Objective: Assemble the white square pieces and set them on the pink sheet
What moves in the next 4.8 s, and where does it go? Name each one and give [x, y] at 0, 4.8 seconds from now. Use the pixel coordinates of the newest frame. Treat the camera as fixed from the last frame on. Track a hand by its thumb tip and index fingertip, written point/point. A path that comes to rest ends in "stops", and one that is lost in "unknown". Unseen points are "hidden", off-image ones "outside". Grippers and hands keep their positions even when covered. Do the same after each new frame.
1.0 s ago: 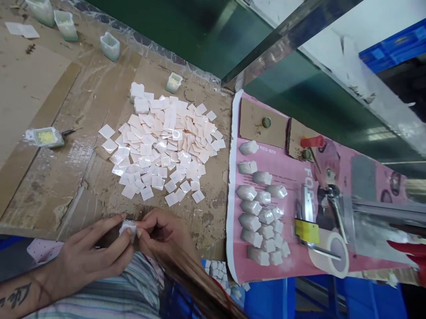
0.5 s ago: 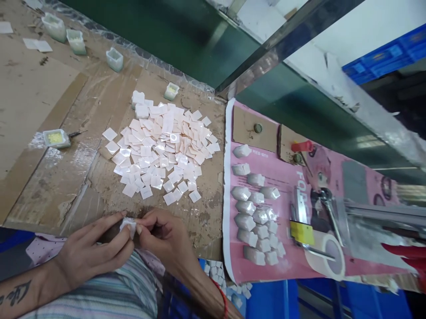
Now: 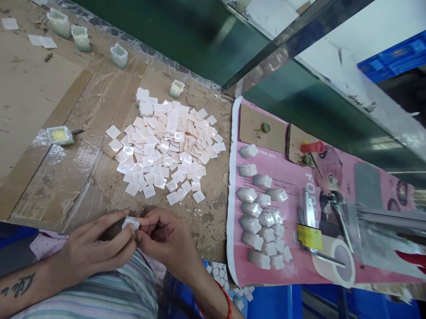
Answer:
white square plastic piece: [131, 225] [277, 172]
right hand: [133, 235]/[137, 229] [268, 180]/[277, 169]

